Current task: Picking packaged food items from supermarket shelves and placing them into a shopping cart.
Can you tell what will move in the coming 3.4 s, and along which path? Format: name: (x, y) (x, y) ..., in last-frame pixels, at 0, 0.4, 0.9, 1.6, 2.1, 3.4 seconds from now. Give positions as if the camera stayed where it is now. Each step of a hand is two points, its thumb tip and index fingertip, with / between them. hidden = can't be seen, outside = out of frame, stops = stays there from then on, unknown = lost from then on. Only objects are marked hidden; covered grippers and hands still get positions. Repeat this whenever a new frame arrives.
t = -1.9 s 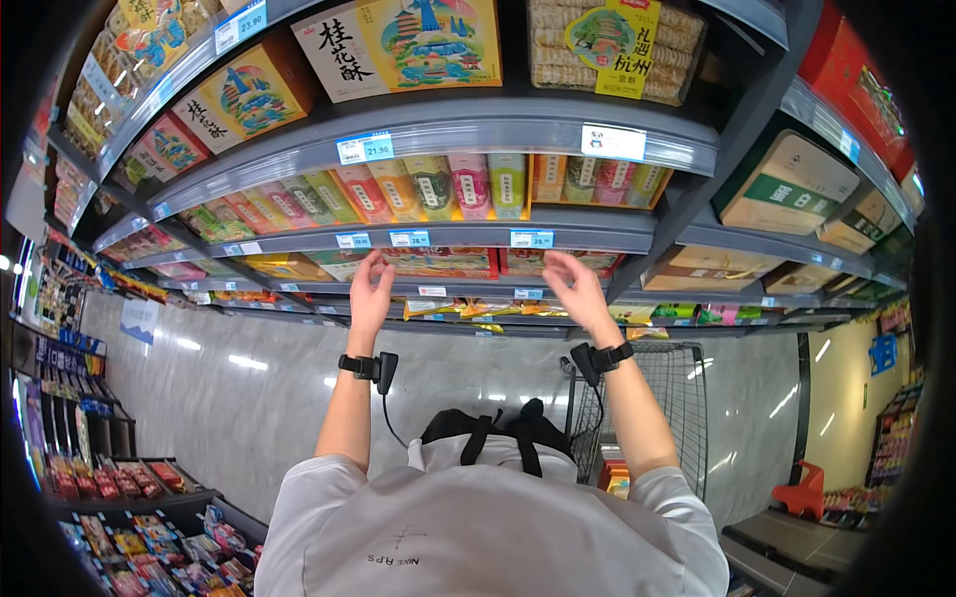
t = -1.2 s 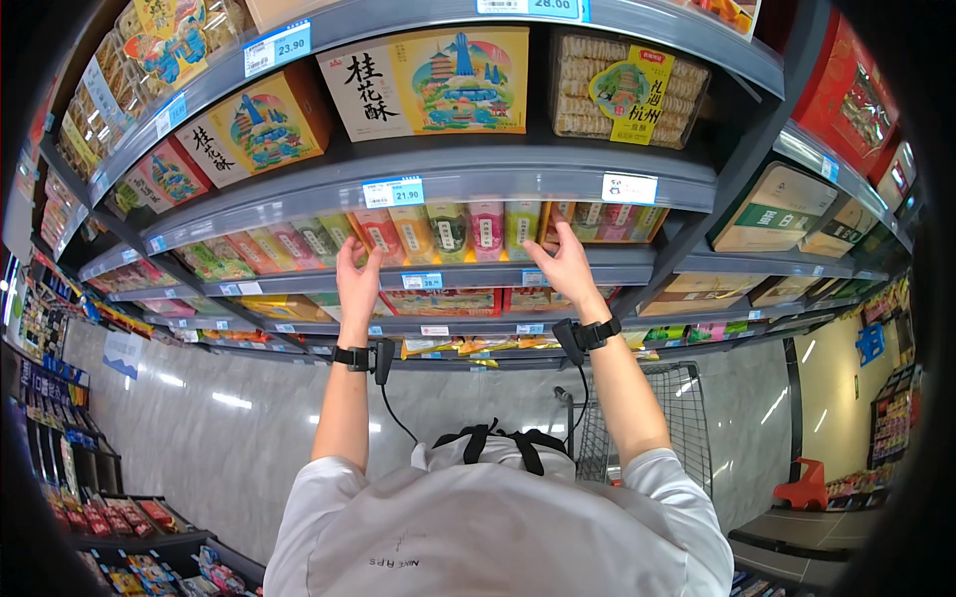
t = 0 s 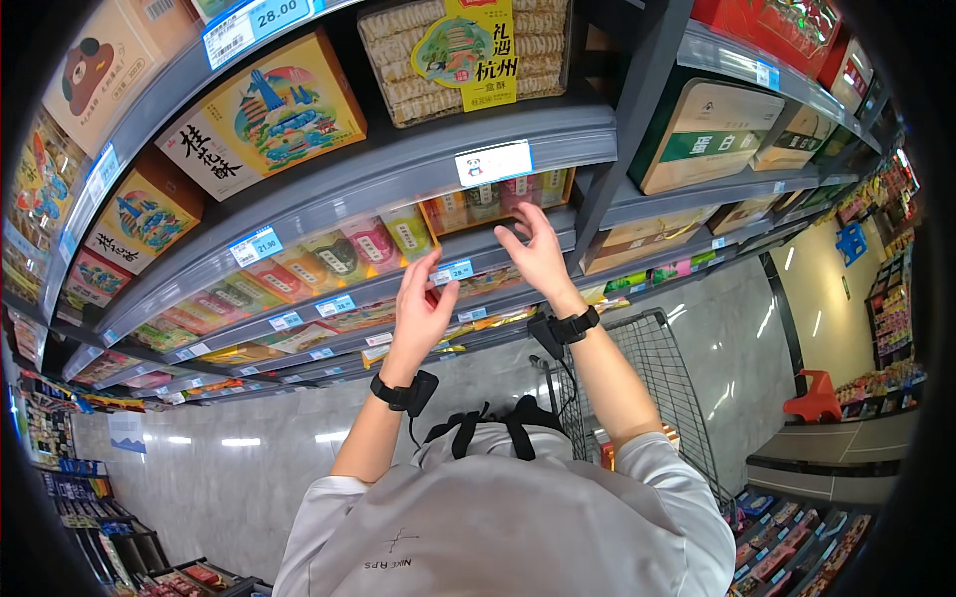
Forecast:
yellow five-pack gift box: (341, 254) (341, 254) (343, 258) (349, 292) (436, 335) (613, 381)
left hand: (454, 283)/(439, 252) (470, 271)/(430, 229) (304, 282)/(258, 282) (298, 334)/(277, 317) (361, 344)/(343, 322) (619, 358)/(620, 326)
right hand: (499, 230)/(515, 201) (530, 201)/(575, 166) (439, 250)/(454, 213) (445, 287)/(452, 248) (556, 349)/(566, 328) (620, 424)/(617, 422)

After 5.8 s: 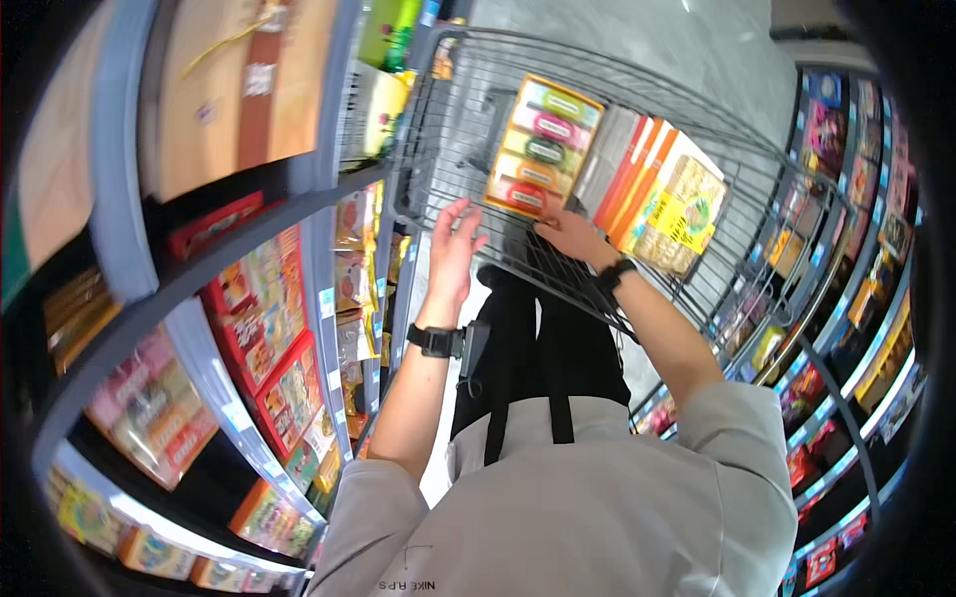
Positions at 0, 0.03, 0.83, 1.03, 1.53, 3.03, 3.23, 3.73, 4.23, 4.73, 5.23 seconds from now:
orange five-pack gift box: (272, 521) (272, 521) (272, 521) (272, 521) (272, 501) (335, 428) (360, 366) (441, 226) (559, 123) (541, 161) (540, 175)
left hand: (478, 206)/(474, 195) (470, 218)/(466, 204) (331, 452)/(329, 439) (327, 483)/(326, 477) (344, 483)/(342, 476) (315, 517)/(299, 509) (316, 484)/(306, 472) (332, 389)/(338, 377) (502, 226)/(517, 218) (521, 221)/(536, 220) (524, 210)/(534, 210)
right hand: (536, 223)/(536, 207) (543, 229)/(544, 216) (335, 388)/(332, 380) (295, 447)/(290, 441) (251, 471)/(234, 461) (306, 517)/(275, 490) (338, 470)/(323, 436) (507, 303)/(508, 260) (630, 64)/(628, 38) (570, 87)/(564, 62) (582, 102)/(578, 84)

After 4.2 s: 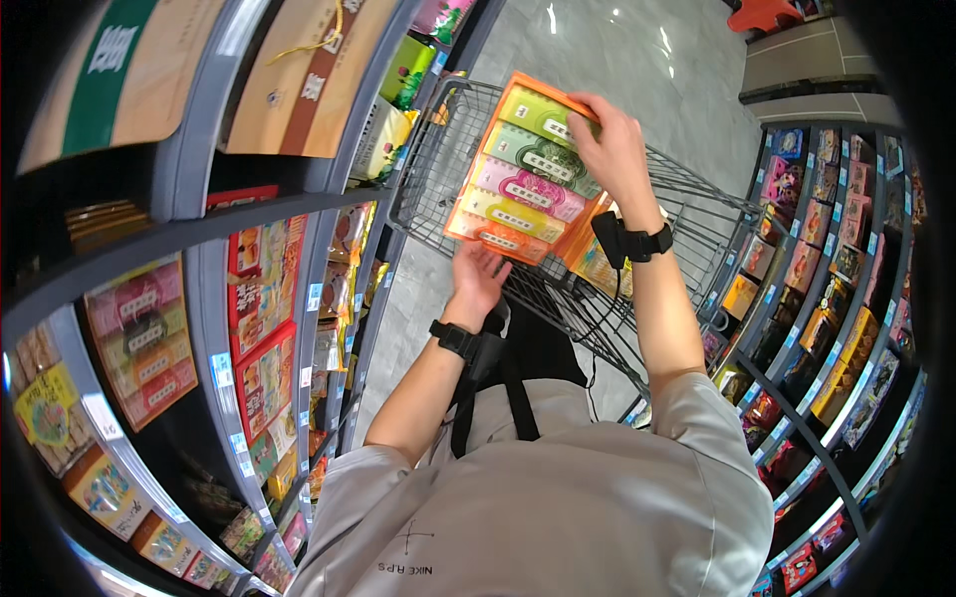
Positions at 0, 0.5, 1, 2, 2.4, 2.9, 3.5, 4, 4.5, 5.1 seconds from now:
orange five-pack gift box: (530, 172) (512, 208) (510, 223) (513, 208) (524, 170) stops
wire shopping cart: (575, 224) (575, 224) (575, 224) (575, 224) (575, 224) (556, 258) (537, 315) (519, 385) (502, 451) (470, 495)
left hand: (475, 239)/(488, 237) (490, 247)/(503, 248) (493, 240)/(501, 242) (520, 209)/(521, 213) (446, 274)/(449, 264) (359, 405)/(358, 402) (463, 492)/(462, 486) (446, 513)/(449, 508) (466, 515)/(467, 509) (446, 516)/(449, 510)
right hand: (575, 115)/(577, 98) (540, 137)/(538, 118) (550, 154)/(548, 139) (546, 169)/(548, 150) (508, 277)/(517, 261) (532, 310)/(555, 284) (523, 336)/(532, 318) (526, 380)/(535, 354) (529, 433)/(539, 409) (489, 437)/(495, 424)

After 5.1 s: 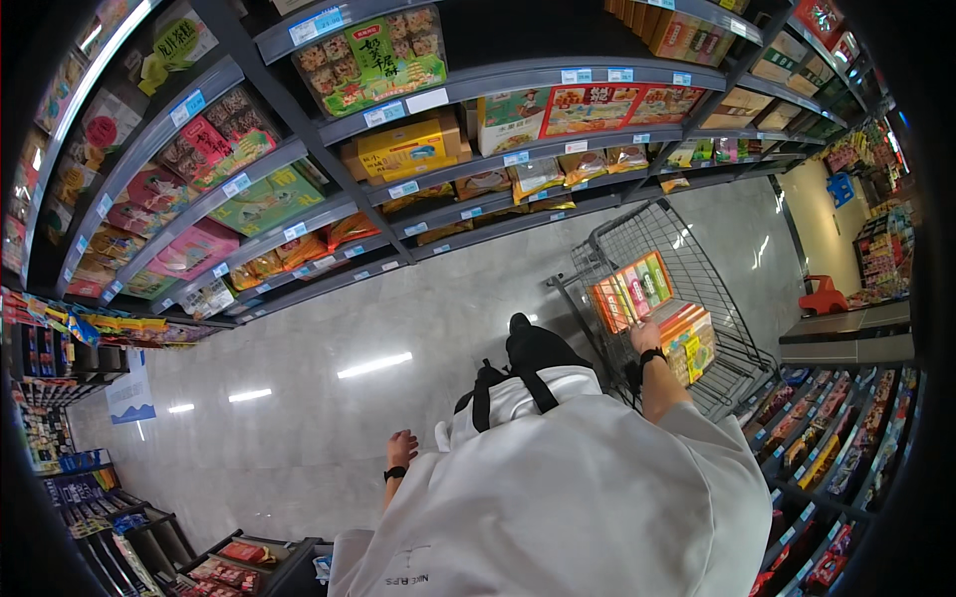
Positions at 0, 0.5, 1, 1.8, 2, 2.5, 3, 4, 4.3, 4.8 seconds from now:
green-label clear pastry box: (372, 61) (372, 61) (372, 61) (372, 61) (372, 61) (372, 61) (372, 61) (372, 66) (375, 67) (398, 95)
wire shopping cart: (665, 313) (648, 306) (641, 290) (622, 283) (633, 265) stops
left hand: (409, 429)/(410, 429) (405, 415)/(405, 417) (390, 322)/(390, 323) (366, 258)/(367, 254) (372, 229)/(374, 222) (428, 179)/(404, 180) (437, 188)/(407, 191) (351, 102)/(306, 94) (350, 112)/(308, 104) (347, 150)/(317, 131)
right hand: (635, 324)/(642, 321) (607, 306)/(609, 310) (594, 263)/(597, 271) (563, 253)/(571, 256) (524, 190)/(533, 190) (420, 171)/(420, 165) (425, 174)/(421, 168) (429, 63)/(458, 34) (430, 73)/(457, 42) (471, 105)/(482, 79)

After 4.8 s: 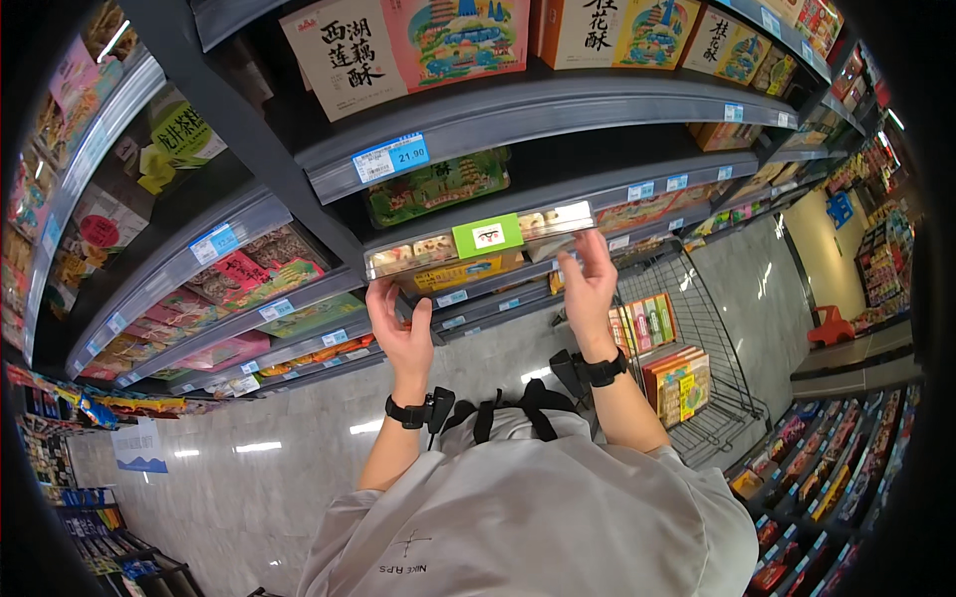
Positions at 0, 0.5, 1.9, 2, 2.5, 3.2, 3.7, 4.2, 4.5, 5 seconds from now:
green-label clear pastry box: (482, 240) (553, 311) (615, 338) stops
wire shopping cart: (672, 355) (672, 355) (672, 355) (672, 355) (672, 355) (676, 365) (666, 377) (636, 392) (605, 405) (556, 442)
left hand: (424, 301)/(384, 273) (496, 329)/(482, 302) (626, 332)/(622, 338) (621, 327)/(619, 335) (635, 310)/(631, 319) (454, 369)/(448, 367) (393, 452)/(389, 454) (366, 476)/(364, 477) (326, 474)/(327, 472) (323, 471)/(325, 468)
right hand: (562, 255)/(572, 223) (617, 328)/(637, 295) (663, 318)/(665, 317) (661, 318)/(664, 316) (651, 322)/(654, 317) (623, 398)/(642, 382) (630, 404)/(632, 402) (605, 424)/(609, 424) (559, 478)/(587, 466) (494, 503)/(524, 489)

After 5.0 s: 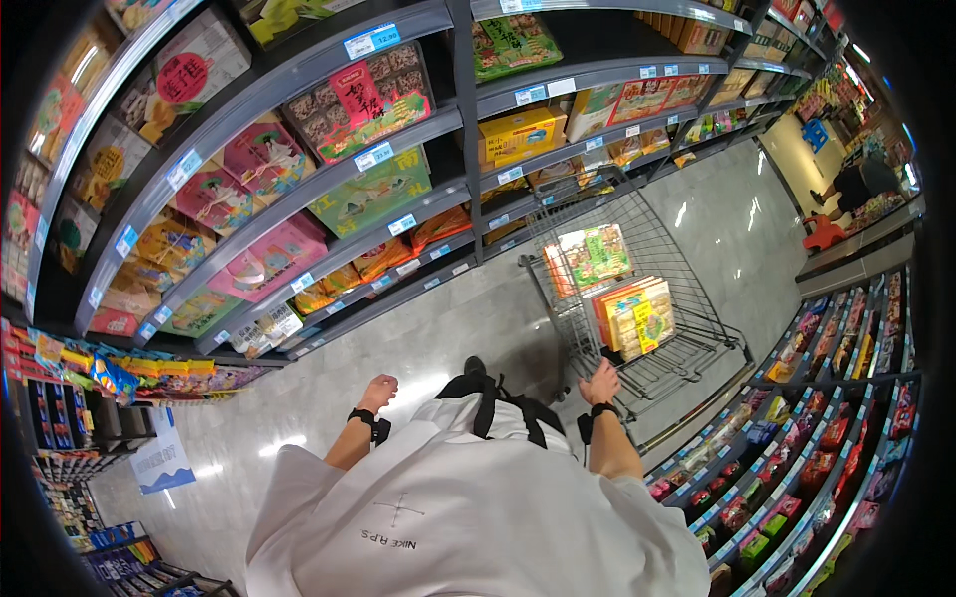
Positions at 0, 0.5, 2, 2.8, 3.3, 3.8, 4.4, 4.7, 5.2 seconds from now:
pink-label clear pastry box: (360, 101) (360, 101) (360, 101) (377, 117) (379, 127) (425, 209) (524, 234) (574, 244) (567, 243)
wire shopping cart: (627, 298) (604, 308) (598, 283) stops
left hand: (394, 381)/(394, 381) (375, 453)/(374, 453) (348, 164)/(322, 151) (345, 171)/(320, 161) (328, 184)/(307, 165) (366, 206)/(368, 193) (473, 224)/(469, 219) (534, 256)/(524, 250) (540, 271)/(538, 273)
right hand: (579, 380)/(606, 358) (567, 375)/(571, 380) (429, 113)/(448, 86) (427, 113)/(439, 85) (452, 132)/(469, 106) (491, 234)/(491, 232) (563, 268)/(562, 267) (611, 265)/(616, 261) (595, 244)/(602, 240)

